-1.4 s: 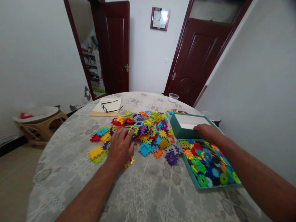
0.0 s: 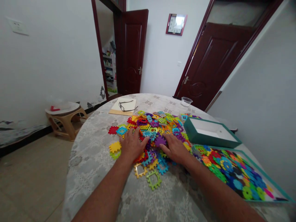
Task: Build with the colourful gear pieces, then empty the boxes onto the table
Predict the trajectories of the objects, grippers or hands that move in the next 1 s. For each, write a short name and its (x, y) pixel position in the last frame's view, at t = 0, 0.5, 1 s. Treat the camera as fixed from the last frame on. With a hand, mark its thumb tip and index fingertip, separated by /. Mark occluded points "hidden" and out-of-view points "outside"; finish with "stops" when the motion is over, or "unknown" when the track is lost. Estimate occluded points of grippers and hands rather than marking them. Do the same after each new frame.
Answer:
pile of colourful gear pieces: (149, 139) (153, 138) (159, 136)
left hand: (147, 137)/(140, 129) (148, 136)/(144, 130) (153, 140)/(150, 139)
right hand: (161, 144)/(161, 134) (160, 147)/(162, 144) (189, 163)/(185, 160)

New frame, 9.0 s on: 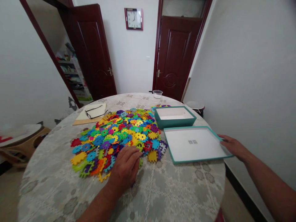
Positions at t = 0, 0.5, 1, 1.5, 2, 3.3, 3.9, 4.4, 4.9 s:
shallow teal box lid: (195, 144) (192, 143) (189, 142) stops
left hand: (138, 159)/(143, 155) (134, 157)/(138, 154) (116, 142)/(116, 134) (123, 130)/(119, 124) (133, 119)/(129, 116) (134, 143)/(136, 136) (138, 129)/(137, 122) (136, 125)/(135, 120) (129, 138)/(131, 135)

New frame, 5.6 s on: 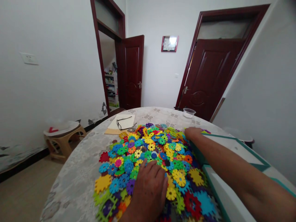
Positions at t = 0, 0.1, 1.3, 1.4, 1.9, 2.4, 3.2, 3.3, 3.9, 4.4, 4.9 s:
clear plastic tray: (200, 131) (199, 131) (172, 135) (165, 147) (154, 150) (165, 140) (211, 106) (203, 104) (221, 129) (212, 129) hidden
left hand: (165, 178)/(168, 177) (166, 180)/(169, 178) (148, 151)/(150, 152) (144, 149)/(149, 155) (131, 156)/(144, 153) (147, 151)/(149, 145) (155, 172)/(159, 169) (157, 173)/(161, 171) (164, 180)/(168, 178) (165, 182)/(170, 179) (165, 181)/(169, 177)
right hand: (185, 136)/(186, 133) (184, 136)/(185, 132) (180, 161)/(179, 164) (174, 175)/(173, 181) (151, 179)/(153, 183) (158, 163)/(156, 160) (209, 129)/(207, 129) (203, 123)/(202, 124) (194, 127)/(196, 127) (188, 128)/(192, 131) (190, 128)/(193, 131)

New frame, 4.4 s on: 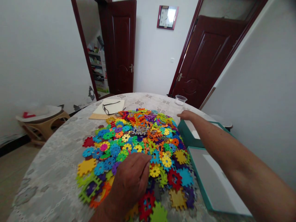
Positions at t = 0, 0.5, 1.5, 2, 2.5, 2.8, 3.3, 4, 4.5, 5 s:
stack of square gear pieces: hidden hidden hidden hidden (158, 218) (162, 199) (164, 190) (162, 179) (166, 187) (166, 199)
pile of colourful gear pieces: (137, 150) (137, 150) (141, 146) (146, 144) (146, 148) (141, 145) stops
left hand: (149, 165)/(154, 162) (149, 164)/(153, 159) (157, 149)/(151, 139) (152, 163)/(143, 154) outside/(158, 198) outside/(167, 193) (172, 209)/(166, 178) (156, 188)/(153, 165) (163, 191)/(160, 169) (164, 200)/(169, 183)
right hand: (177, 115)/(180, 117) (179, 114)/(181, 117) (165, 207)/(159, 188) (175, 193)/(168, 178) (170, 211)/(161, 189) (170, 195)/(161, 184) (169, 189)/(161, 181) (183, 183)/(176, 177) (183, 188)/(173, 181) (173, 207)/(165, 188)

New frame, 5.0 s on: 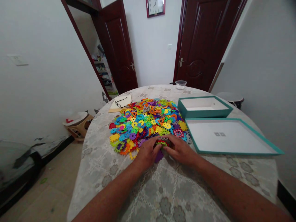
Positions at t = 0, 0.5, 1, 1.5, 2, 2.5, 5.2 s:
stack of square gear pieces: (162, 144) (170, 141) (164, 150) (161, 152) (169, 154) (169, 153) hidden
left hand: (161, 145)/(164, 137) (158, 150)/(163, 140) (158, 148)/(161, 146) (160, 160)/(162, 147) (151, 152)/(154, 147) (147, 149)/(150, 142) (143, 143)/(146, 140)
right hand: (166, 147)/(161, 139) (173, 139)/(169, 130) (168, 153)/(160, 145) (165, 158)/(156, 143) (171, 158)/(163, 150) (170, 158)/(164, 149) unknown

